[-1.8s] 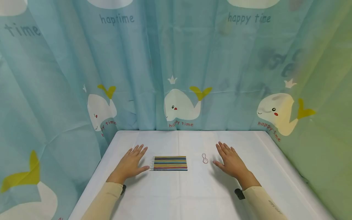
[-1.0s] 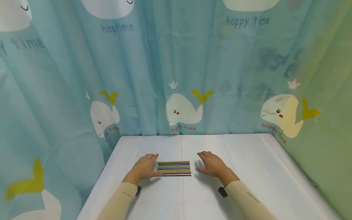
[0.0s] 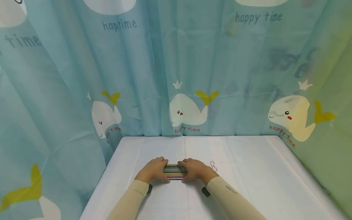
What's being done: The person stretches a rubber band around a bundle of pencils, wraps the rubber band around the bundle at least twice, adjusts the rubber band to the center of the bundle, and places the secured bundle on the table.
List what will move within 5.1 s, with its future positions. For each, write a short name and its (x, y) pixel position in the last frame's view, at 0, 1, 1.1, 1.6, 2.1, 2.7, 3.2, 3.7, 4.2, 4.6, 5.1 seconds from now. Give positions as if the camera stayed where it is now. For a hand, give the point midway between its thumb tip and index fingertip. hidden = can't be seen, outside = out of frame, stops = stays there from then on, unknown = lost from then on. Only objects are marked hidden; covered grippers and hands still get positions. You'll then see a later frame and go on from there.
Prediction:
bundle of colored pencils: (175, 172) (176, 176) (176, 176) (177, 177) (178, 178) (178, 179) (179, 179) (179, 180) (178, 179) (179, 177) (179, 169)
left hand: (168, 172) (169, 178) (170, 179) (171, 179) (172, 180) (171, 181) (170, 183) (170, 184) (172, 183) (172, 181) (174, 170)
right hand: (180, 173) (182, 177) (183, 178) (186, 179) (186, 179) (187, 180) (187, 182) (188, 183) (187, 182) (186, 180) (186, 170)

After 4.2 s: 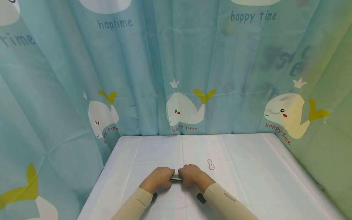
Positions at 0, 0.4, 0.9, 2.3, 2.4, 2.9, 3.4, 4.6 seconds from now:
bundle of colored pencils: (176, 177) (176, 175) (176, 168) (174, 152) (173, 153) (177, 154) (177, 153) (182, 149)
left hand: (169, 181) (170, 179) (171, 168) (166, 150) (165, 149) (171, 150) (171, 150) (161, 140)
right hand: (184, 181) (184, 179) (183, 169) (188, 143) (197, 137) (199, 134) (181, 150) (191, 145)

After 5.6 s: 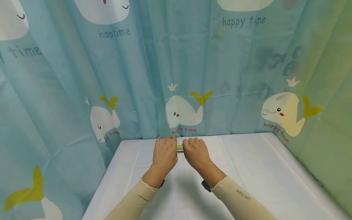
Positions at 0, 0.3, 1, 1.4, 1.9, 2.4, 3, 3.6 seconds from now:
bundle of colored pencils: (180, 149) (180, 150) (178, 148) (176, 144) (174, 144) (173, 145) (173, 146) (171, 147)
red rubber band: (209, 165) (209, 165) (209, 165) (209, 165) (209, 165) (209, 164) (199, 156) (194, 154)
left hand: (174, 144) (174, 143) (171, 145) (166, 143) (163, 142) (163, 143) (163, 144) (161, 145)
right hand: (187, 146) (188, 147) (187, 146) (197, 140) (212, 158) (211, 166) (202, 152) (193, 152)

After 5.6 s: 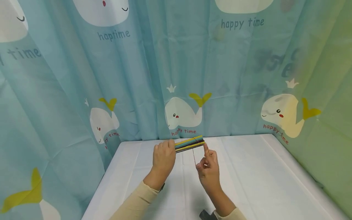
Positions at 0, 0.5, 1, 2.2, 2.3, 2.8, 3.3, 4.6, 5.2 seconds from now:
bundle of colored pencils: (181, 146) (181, 144) (176, 149) (179, 154) (180, 155) (182, 159) (182, 158) (184, 147) (182, 158)
red rubber band: (194, 157) (210, 147) (223, 194) (215, 163) (211, 163) (206, 159) (204, 157) (184, 148) (191, 159)
left hand: (170, 147) (168, 144) (164, 147) (168, 152) (169, 153) (172, 156) (173, 155) (172, 147) (173, 153)
right hand: (196, 154) (187, 170) (221, 173) (213, 155) (210, 154) (202, 151) (199, 150) (195, 159) (196, 154)

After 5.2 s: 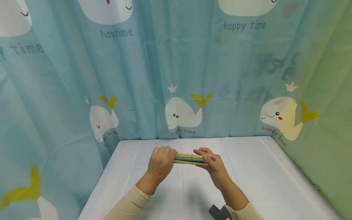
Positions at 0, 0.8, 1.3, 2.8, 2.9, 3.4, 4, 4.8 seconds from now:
bundle of colored pencils: (182, 158) (182, 155) (188, 150) (180, 161) (179, 159) (182, 154) (182, 150) (181, 150)
red rubber band: (192, 159) (192, 158) (199, 149) (193, 164) (192, 162) (195, 155) (197, 151) (193, 150)
right hand: (197, 155) (185, 176) (207, 154) (205, 150) (203, 151) (195, 156) (198, 150) (199, 151)

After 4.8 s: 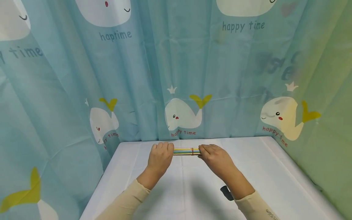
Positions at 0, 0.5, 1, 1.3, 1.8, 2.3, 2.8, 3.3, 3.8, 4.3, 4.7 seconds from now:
bundle of colored pencils: (180, 152) (185, 157) (182, 157) (185, 160) (182, 158) (183, 159) (184, 158) (183, 160) (183, 161) (183, 158) (184, 163)
red rubber band: (193, 152) (192, 154) (191, 157) (190, 157) (188, 158) (187, 159) (187, 158) (184, 160) (182, 161) (182, 158) (184, 163)
left hand: (168, 150) (175, 153) (170, 154) (175, 157) (171, 157) (171, 157) (172, 158) (176, 160) (170, 159) (176, 161) (175, 166)
right hand: (199, 153) (191, 157) (199, 159) (193, 161) (197, 160) (200, 160) (196, 159) (183, 162) (195, 162) (194, 159) (196, 164)

